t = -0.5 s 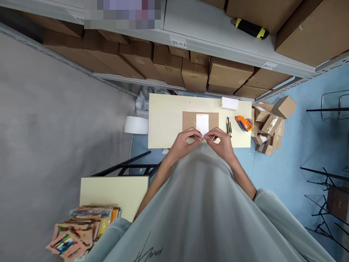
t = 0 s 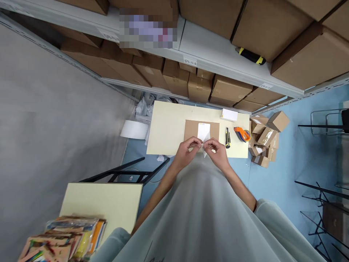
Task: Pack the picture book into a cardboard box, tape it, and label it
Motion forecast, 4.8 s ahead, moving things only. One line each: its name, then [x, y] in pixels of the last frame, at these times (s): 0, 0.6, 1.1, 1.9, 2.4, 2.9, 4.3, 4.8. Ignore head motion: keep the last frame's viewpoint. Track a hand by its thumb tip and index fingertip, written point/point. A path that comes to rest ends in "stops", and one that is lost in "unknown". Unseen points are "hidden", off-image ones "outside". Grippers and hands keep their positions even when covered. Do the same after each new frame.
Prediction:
white adhesive label with yellow corner: [207, 142] [174, 125] [171, 125] [179, 129] [205, 135] [208, 134] [201, 137] [201, 135]
white label backing paper: [203, 143] [154, 122] [93, 92] hidden hidden hidden hidden hidden
left hand: [202, 145]/[200, 147] [138, 121]/[139, 123] [90, 99]/[86, 97] [172, 129]/[176, 123] [204, 135]/[200, 135] [203, 129]/[200, 132] [195, 140]/[190, 140] [194, 137]/[190, 138]
right hand: [204, 146]/[203, 148] [186, 131]/[187, 136] [172, 124]/[174, 130] [186, 129]/[187, 132] [206, 134]/[206, 135] [215, 135]/[215, 137] [210, 140]/[210, 144] [209, 138]/[210, 141]

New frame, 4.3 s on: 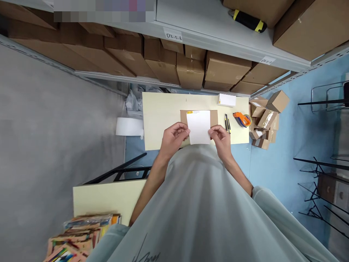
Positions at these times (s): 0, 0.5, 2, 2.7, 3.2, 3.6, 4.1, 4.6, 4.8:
white adhesive label with yellow corner: [199, 127] [199, 125] [198, 120] [196, 129] [200, 126] [202, 123] stops
left hand: [192, 131]/[187, 132] [191, 127]/[187, 130] [194, 125]/[191, 123] [193, 130]/[189, 128] [196, 128]/[193, 129] [196, 124]/[196, 127] stops
right hand: [208, 129]/[210, 133] [207, 127]/[209, 130] [206, 129]/[205, 131] [202, 136]/[200, 139] [206, 131]/[206, 134] [207, 122]/[208, 126] stops

